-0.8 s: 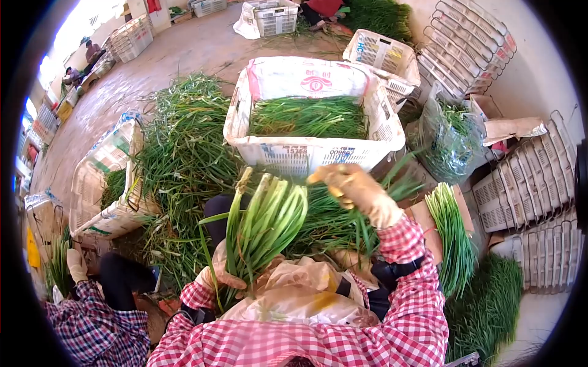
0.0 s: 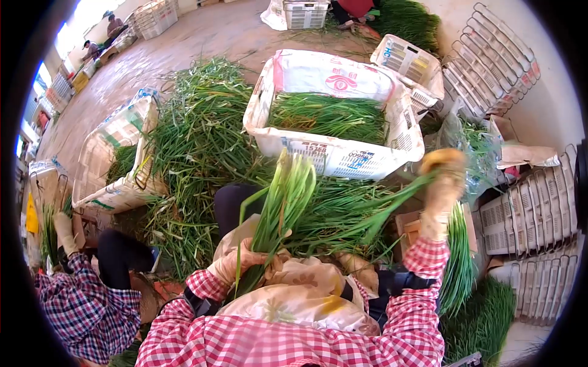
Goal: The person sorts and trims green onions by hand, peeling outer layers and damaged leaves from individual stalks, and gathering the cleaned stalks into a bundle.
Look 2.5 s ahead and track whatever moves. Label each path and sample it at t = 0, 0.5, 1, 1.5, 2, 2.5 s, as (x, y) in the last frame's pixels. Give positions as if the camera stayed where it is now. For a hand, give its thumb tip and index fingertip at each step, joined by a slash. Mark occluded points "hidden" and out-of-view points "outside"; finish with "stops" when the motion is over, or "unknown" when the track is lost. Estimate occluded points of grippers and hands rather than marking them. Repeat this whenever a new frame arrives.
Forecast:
large bunch of green onions: (278, 209) (275, 211) (273, 201) (258, 179) (230, 152) (281, 174)
small handful of green onion stalks: (393, 204) (333, 258) (349, 236) (347, 260) (334, 251) (340, 227)
left hand: (275, 260)/(281, 229) (262, 244)/(276, 225) (275, 240)/(274, 216) (237, 217)/(235, 176) (205, 190)/(200, 148) (248, 212)/(245, 171)
right hand: (440, 161)/(433, 160) (293, 235)/(294, 230) (360, 212)/(356, 208) (329, 231)/(327, 238) (350, 265)/(328, 234) (316, 174)/(318, 174)

